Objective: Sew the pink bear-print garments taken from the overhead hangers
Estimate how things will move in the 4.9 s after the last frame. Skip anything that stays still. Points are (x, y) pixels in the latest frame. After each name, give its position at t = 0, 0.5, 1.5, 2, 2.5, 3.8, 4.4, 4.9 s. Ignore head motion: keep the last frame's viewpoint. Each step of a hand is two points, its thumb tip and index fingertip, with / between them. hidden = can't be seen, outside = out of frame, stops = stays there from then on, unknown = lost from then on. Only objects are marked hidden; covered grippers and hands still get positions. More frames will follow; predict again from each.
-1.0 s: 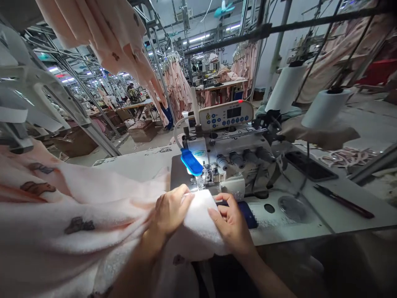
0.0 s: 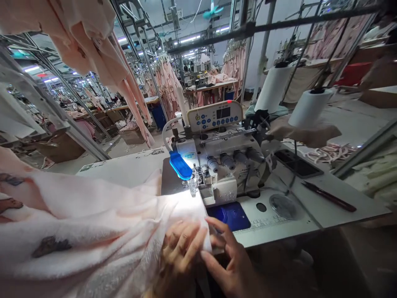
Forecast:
pink bear-print garment: (99, 232) (87, 245) (96, 245) (104, 240) (101, 232) (63, 260) (87, 259) (87, 259)
left hand: (195, 243)/(203, 228) (195, 266)/(204, 255) (200, 261)/(198, 227) (178, 215)/(191, 195) (177, 181)/(185, 181) unknown
right hand: (204, 239)/(204, 213) (204, 269)/(217, 284) (212, 246)/(203, 249) (204, 208)/(200, 206) (196, 241)/(197, 229) outside/(92, 260) unknown

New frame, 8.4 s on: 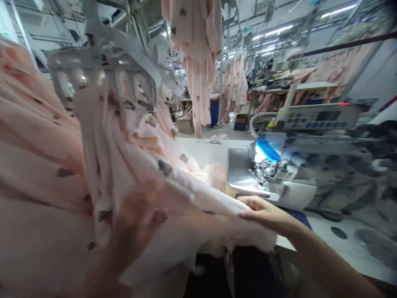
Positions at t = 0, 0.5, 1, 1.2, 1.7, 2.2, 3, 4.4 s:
pink bear-print garment: (155, 199) (152, 178) (164, 182) (184, 180) (199, 172) (210, 167) (209, 164) (214, 175)
left hand: (161, 202)/(162, 183) (234, 247)/(233, 253) (264, 259)/(250, 270) (272, 216)/(276, 215) (246, 184)/(255, 175) (255, 187)/(257, 190) (252, 177)/(246, 182) (263, 236)/(279, 229)
right hand: (239, 212)/(241, 216) (209, 227)/(206, 204) (237, 212)/(243, 219) (262, 188)/(260, 192) (280, 200)/(278, 191) (269, 200)/(276, 181) (271, 196)/(266, 195) (278, 230)/(280, 246)

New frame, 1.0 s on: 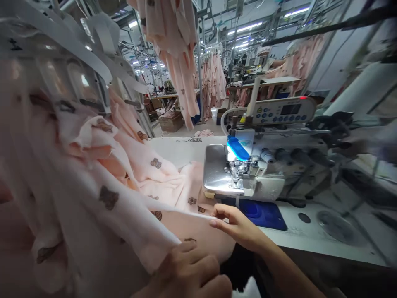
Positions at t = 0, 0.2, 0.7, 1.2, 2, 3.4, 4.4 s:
pink bear-print garment: (105, 211) (131, 205) (153, 191) (162, 186) (171, 176) (177, 188) (171, 188)
left hand: (230, 286)/outside (242, 223)/(246, 220) (219, 187)/(228, 176) (227, 191)/(229, 193) (226, 178)/(221, 183) (237, 241)/(250, 235) (247, 238)/(252, 227)
right hand: (210, 221)/(217, 226) (234, 190)/(234, 193) (251, 201)/(248, 192) (240, 204)/(246, 181) (243, 197)/(239, 196) (250, 236)/(252, 251) (256, 233)/(249, 232)

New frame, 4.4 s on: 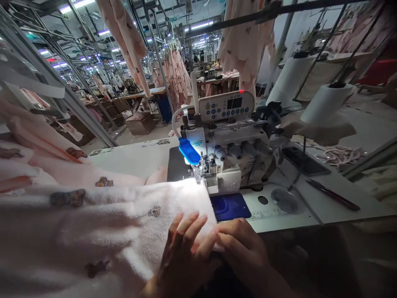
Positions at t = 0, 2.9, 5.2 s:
pink bear-print garment: (99, 228) (27, 241) (27, 241)

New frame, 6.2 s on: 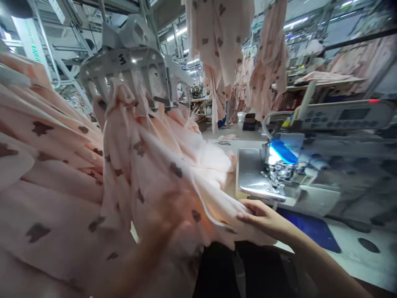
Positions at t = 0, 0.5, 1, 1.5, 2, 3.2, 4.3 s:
pink bear-print garment: (161, 190) (179, 182) (186, 171) (197, 167) (191, 171) (196, 171) (205, 179)
left hand: (201, 220)/(210, 213) (265, 197)/(274, 192) (260, 187)/(272, 179) (260, 190)/(254, 195) (264, 177)/(256, 182) (265, 170)/(260, 171) (282, 235)/(290, 226)
right hand: (235, 214)/(235, 216) (282, 185)/(287, 181) (286, 191)/(278, 184) (278, 210)/(264, 217) (278, 196)/(280, 195) (286, 190)/(285, 187) (298, 231)/(287, 225)

